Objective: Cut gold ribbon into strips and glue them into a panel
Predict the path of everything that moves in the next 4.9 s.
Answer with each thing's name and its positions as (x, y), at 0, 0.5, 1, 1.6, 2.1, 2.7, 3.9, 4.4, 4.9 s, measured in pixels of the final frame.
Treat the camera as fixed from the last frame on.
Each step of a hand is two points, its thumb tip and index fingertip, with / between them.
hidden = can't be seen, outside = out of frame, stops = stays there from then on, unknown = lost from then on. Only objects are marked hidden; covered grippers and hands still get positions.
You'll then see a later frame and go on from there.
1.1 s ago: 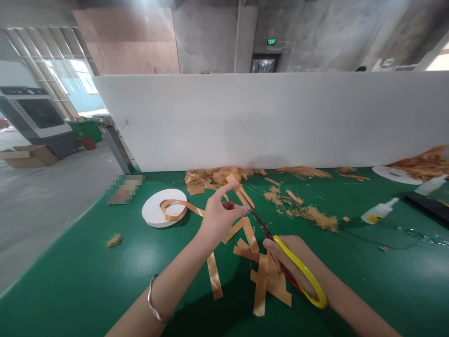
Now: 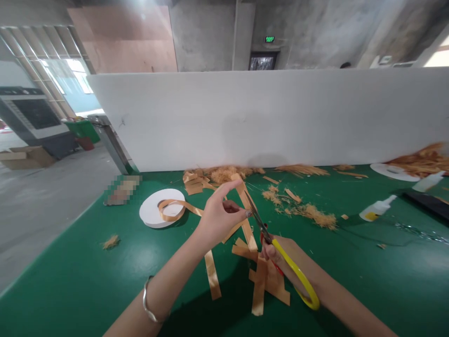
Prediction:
left hand: (251, 212)/(243, 183) (260, 222)/(252, 182) (264, 227)/(246, 180) (252, 200)/(248, 197) (249, 204)/(248, 216) (251, 206)/(250, 218) (243, 197)/(239, 214) stops
right hand: (262, 241)/(266, 260) (266, 237)/(269, 260) (263, 234)/(271, 262) (263, 236)/(273, 265) (259, 238)/(271, 265) (260, 240)/(271, 274) (254, 245)/(269, 271) stops

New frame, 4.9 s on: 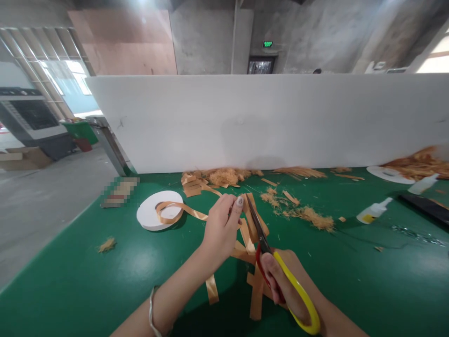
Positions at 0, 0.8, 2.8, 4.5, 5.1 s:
scissors with red and yellow handles: (272, 256) (272, 255) (273, 248) hidden (280, 244)
long gold ribbon trailing from spool: (194, 213) (194, 214) (214, 218) (194, 213) (206, 217)
left hand: (241, 198)/(239, 217) (245, 204)/(241, 221) (215, 181)/(213, 190) (243, 192)/(232, 198) (266, 220)/(273, 228)
right hand: (255, 249)/(269, 278) (254, 250)/(267, 277) (257, 251)/(258, 256) unknown

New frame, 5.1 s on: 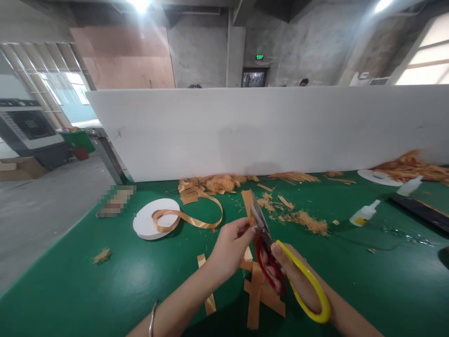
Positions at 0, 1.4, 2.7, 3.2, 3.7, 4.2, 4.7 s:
scissors with red and yellow handles: (274, 249) (281, 240) (282, 224) (261, 223) (267, 211) (269, 209) (249, 231)
long gold ribbon trailing from spool: (202, 225) (203, 224) (217, 205) (189, 223) (186, 221) (180, 217) (180, 217)
left hand: (260, 226)/(267, 233) (261, 236)/(265, 245) (222, 234)/(219, 238) (247, 254)/(233, 233) (239, 239)/(249, 241) (222, 208)/(227, 198) (221, 207)/(224, 191)
right hand: (268, 239)/(271, 265) (269, 234)/(280, 262) (263, 245)/(273, 233) (249, 243)/(252, 228) (250, 219)/(260, 216) (256, 221)/(261, 221) (246, 218)/(246, 250)

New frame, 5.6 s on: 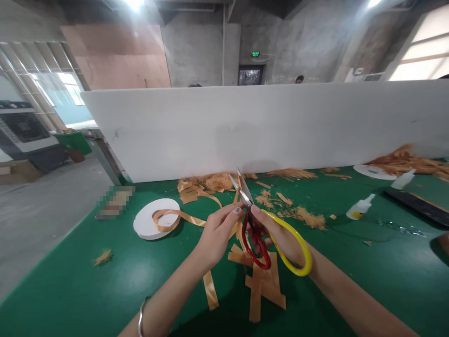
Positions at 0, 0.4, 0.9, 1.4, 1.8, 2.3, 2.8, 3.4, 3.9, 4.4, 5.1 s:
scissors with red and yellow handles: (256, 218) (259, 214) (260, 214) (267, 206) (299, 209) (337, 217) (348, 221) stops
long gold ribbon trailing from spool: (195, 221) (199, 221) (198, 221) (197, 221) (186, 217) (201, 222) (205, 223) (207, 222) (210, 223) (223, 209) (213, 211)
narrow gold ribbon strip: hidden hidden hidden (245, 193) (228, 195) (250, 211) (258, 215) (258, 232) (266, 231) (309, 232) (307, 230)
left hand: (242, 209)/(251, 202) (247, 211)/(259, 205) (249, 212)/(259, 204) (245, 210)/(252, 206) (235, 210)/(235, 199) (255, 222)/(256, 201) (265, 230)/(266, 206) (265, 242)/(271, 222) (269, 248)/(274, 232) (218, 218)/(221, 206) (198, 203)/(197, 199)

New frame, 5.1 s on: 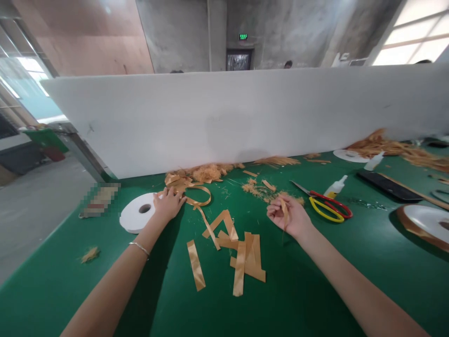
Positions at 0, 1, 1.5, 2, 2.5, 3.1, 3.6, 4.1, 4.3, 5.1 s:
white ribbon spool: (142, 211) (145, 211) (143, 199) (148, 200) stops
long gold ribbon trailing from spool: (199, 202) (193, 188) stops
narrow gold ribbon strip: (285, 213) (283, 218) (266, 217) (245, 225) (287, 235) (244, 222) (245, 217) (236, 214) (208, 226) (189, 228)
wide gold ribbon strip: (196, 265) (196, 265) (196, 265) (196, 265) (196, 265) (196, 265) (196, 265) (196, 265) (196, 265) (196, 251)
left hand: (185, 196)/(184, 192) (174, 202)/(161, 193) (170, 193)/(165, 187) (244, 231)/(248, 231) (205, 267)/(204, 237) (202, 229)/(210, 220) (198, 191)/(199, 190) (218, 222)/(219, 230) (189, 231)/(190, 238) (150, 242)/(157, 236)
right hand: (278, 196)/(286, 203) (274, 202)/(281, 206) (270, 197)/(275, 202) (264, 204)/(266, 205) (266, 199)/(275, 204) (236, 212)/(241, 215) (246, 206)/(252, 208) (243, 205)/(244, 211) (239, 251)/(234, 224) (196, 321)/(176, 278)

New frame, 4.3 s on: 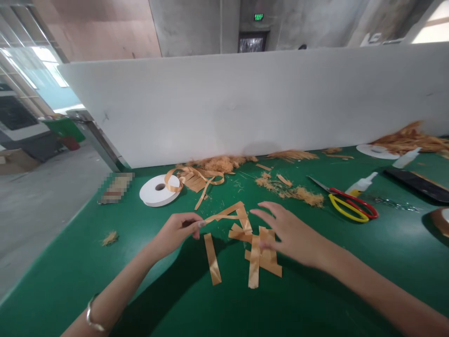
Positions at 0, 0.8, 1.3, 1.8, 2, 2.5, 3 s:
narrow gold ribbon strip: (219, 217) (200, 221) (227, 214) (231, 249) (232, 249) (252, 242) (252, 242)
wide gold ribbon strip: (212, 258) (213, 240) hidden hidden hidden hidden hidden
left hand: (205, 221)/(205, 229) (168, 230)/(174, 224) (212, 222)/(214, 220) (214, 258)/(214, 254) (218, 276)/(225, 241) unknown
right hand: (256, 244)/(250, 217) (213, 307)/(192, 265) (232, 210)/(217, 220) (242, 240)/(236, 231) (247, 242)/(241, 236) (366, 208)/(366, 211) (390, 201)/(396, 201)

